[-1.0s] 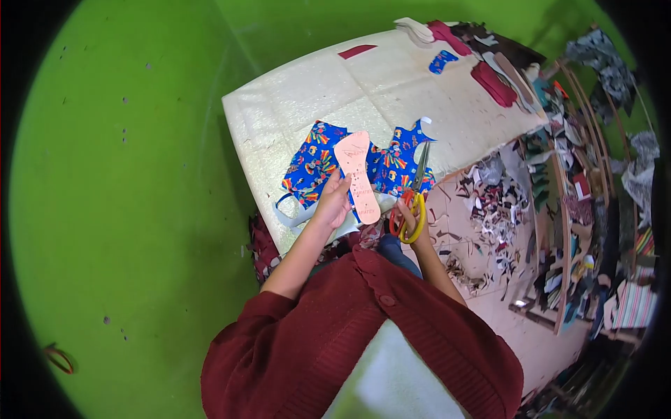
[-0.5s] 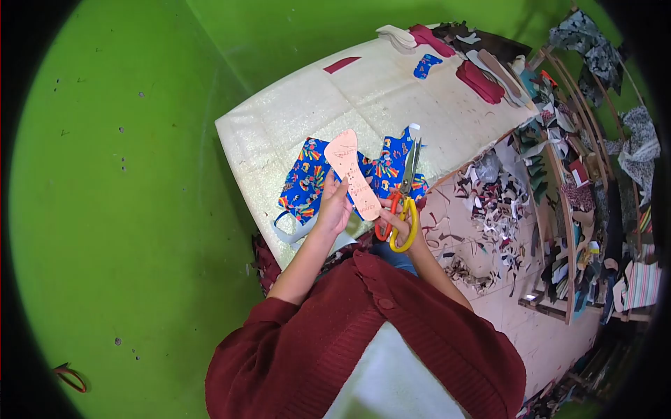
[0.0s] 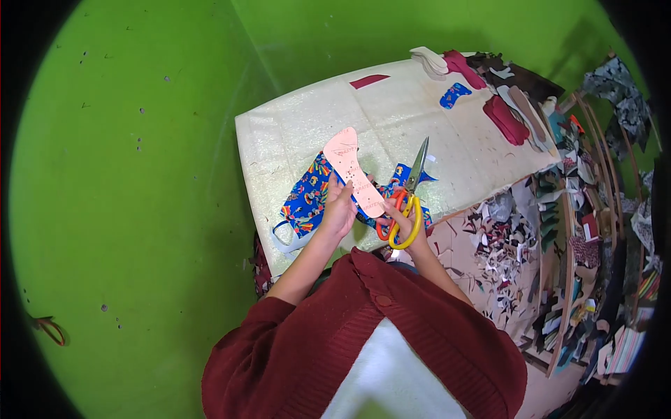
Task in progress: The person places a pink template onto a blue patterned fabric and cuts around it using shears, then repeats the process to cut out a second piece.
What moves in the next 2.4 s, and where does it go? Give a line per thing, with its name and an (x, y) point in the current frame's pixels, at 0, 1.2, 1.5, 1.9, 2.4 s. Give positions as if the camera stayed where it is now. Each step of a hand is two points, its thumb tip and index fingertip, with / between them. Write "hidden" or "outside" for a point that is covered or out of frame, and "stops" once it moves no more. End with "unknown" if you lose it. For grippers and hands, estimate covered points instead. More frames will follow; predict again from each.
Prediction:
pink template: (351, 172) (342, 150) (338, 155) (334, 165) (333, 166)
shears with red and yellow handles: (408, 196) (401, 159) (399, 160) (394, 165) (388, 169)
large blue patterned fabric: (330, 191) (338, 182) (342, 184) (338, 183) (335, 185)
left hand: (352, 181)/(345, 163) (347, 151)/(339, 135) (332, 143)/(327, 127) (317, 141)/(314, 126) (320, 144)/(315, 133)
right hand: (386, 206)/(395, 189) (377, 171)/(386, 157) (376, 175)/(384, 159) (372, 182)/(380, 163) (365, 187)/(372, 171)

